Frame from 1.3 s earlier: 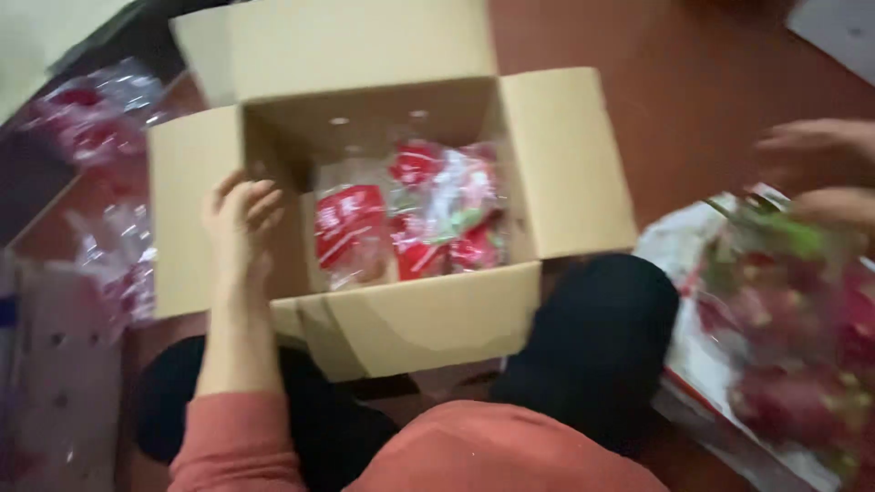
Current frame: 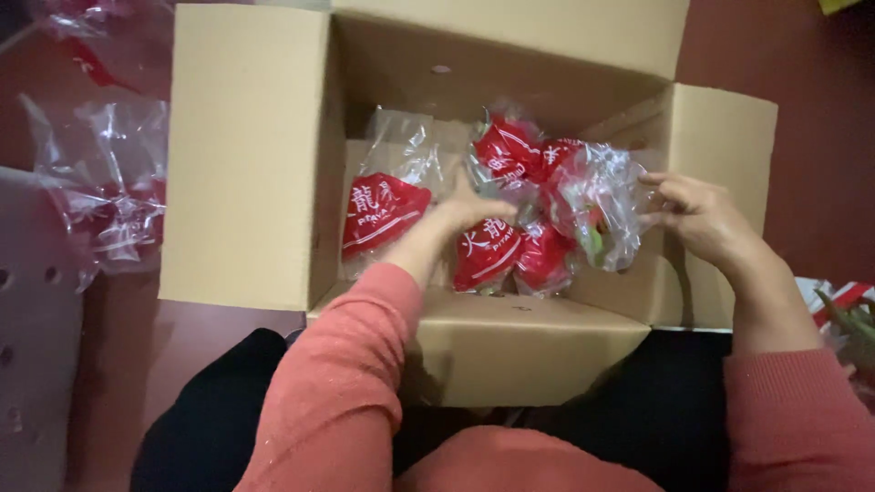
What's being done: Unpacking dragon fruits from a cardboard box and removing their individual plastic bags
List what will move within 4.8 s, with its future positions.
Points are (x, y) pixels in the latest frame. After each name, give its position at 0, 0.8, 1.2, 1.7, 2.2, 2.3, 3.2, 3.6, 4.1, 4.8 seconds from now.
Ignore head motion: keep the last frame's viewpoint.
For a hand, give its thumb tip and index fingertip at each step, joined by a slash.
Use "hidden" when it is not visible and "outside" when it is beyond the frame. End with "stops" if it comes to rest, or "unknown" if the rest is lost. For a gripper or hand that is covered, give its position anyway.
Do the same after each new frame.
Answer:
dragon fruit in clear and red plastic bag: (485, 251) (492, 219) (547, 208) (704, 319) outside outside (516, 228) (476, 147) (413, 205) (415, 187)
dragon fruit in clear and red plastic bag: (592, 202) (624, 209) (619, 220) (607, 231) (610, 212) (592, 221) (458, 270) stops
left hand: (513, 213)/(468, 171) (421, 173)/(422, 156) (374, 123)/(387, 100) (381, 118)/(402, 94) (408, 132)/(430, 101) (414, 129)/(426, 96) (424, 10)/outside (477, 199)/outside (389, 204)/(359, 193) (407, 224)/(403, 204)
right hand: (648, 216)/(654, 222) (674, 205)/(666, 223) (659, 230)/(648, 231) (636, 236)/(623, 248) (641, 223)/(638, 218) (634, 222)/(629, 218) (442, 209)/(498, 96) (507, 150)/(480, 111) (425, 187)/(429, 195) (733, 132)/(727, 123)

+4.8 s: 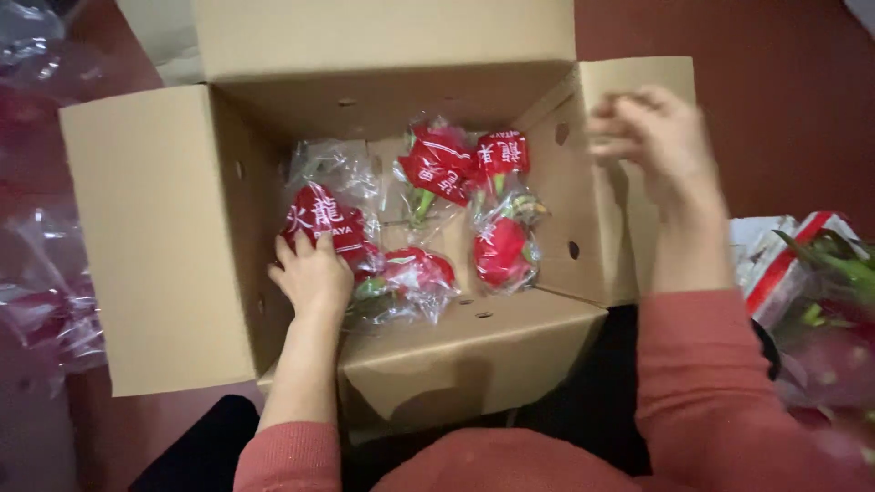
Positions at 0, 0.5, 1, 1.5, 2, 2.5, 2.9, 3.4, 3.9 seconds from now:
dragon fruit in clear and red plastic bag: (325, 225) (323, 220) (322, 225) (314, 233) (304, 234) (293, 240) (288, 245) (286, 245) (315, 250)
dragon fruit in clear and red plastic bag: (410, 280) (410, 280) (410, 280) (410, 280) (410, 280) (410, 280) (410, 280) (410, 280) (407, 300)
dragon fruit in clear and red plastic bag: (503, 249) (492, 252) (476, 259) (469, 278) stops
dragon fruit in clear and red plastic bag: (436, 163) (436, 163) (436, 163) (436, 163) (420, 170) (404, 200) (425, 201) (399, 187) (399, 187)
left hand: (336, 259)/(329, 239) (347, 255)/(335, 235) (350, 254)/(338, 236) (352, 259)/(338, 240) (351, 261)/(338, 243) (333, 249)/(328, 241) (330, 247)/(327, 238) (320, 245)/(318, 235) (295, 240)/(296, 223)
right hand: (605, 115)/(601, 105) (498, 281)/(475, 250) (454, 311)/(456, 298) (484, 208)/(508, 198) (402, 214)/(376, 203) (434, 183)/(445, 175) (446, 135)/(457, 129) (388, 175)/(391, 139) (413, 289)/(417, 281)

